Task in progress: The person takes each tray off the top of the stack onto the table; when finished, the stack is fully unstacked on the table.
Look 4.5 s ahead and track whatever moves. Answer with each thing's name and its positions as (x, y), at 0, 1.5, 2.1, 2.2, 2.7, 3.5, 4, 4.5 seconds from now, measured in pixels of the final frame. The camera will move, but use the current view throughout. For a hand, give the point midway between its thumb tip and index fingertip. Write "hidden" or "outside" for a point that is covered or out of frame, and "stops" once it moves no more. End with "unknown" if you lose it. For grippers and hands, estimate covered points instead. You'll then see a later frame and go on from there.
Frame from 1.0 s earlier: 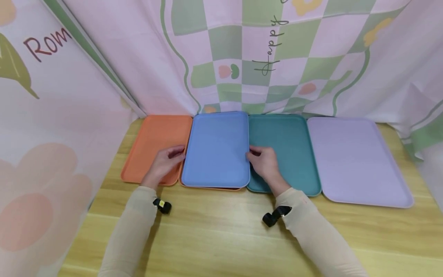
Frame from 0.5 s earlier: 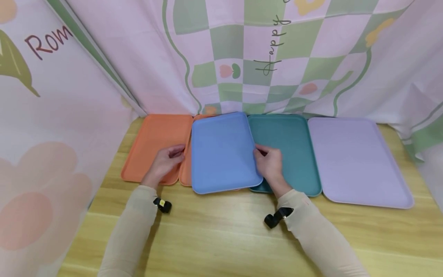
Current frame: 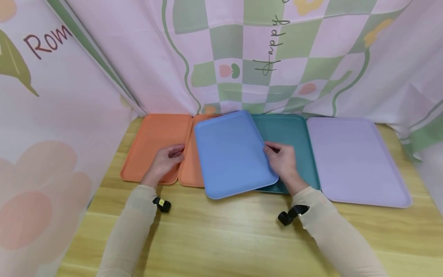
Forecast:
blue plastic tray: (233, 153) (249, 194) (247, 214) (247, 217) (246, 229) (246, 234) stops
right hand: (274, 144) (283, 162) (274, 176) (273, 178) (266, 188) (263, 193) stops

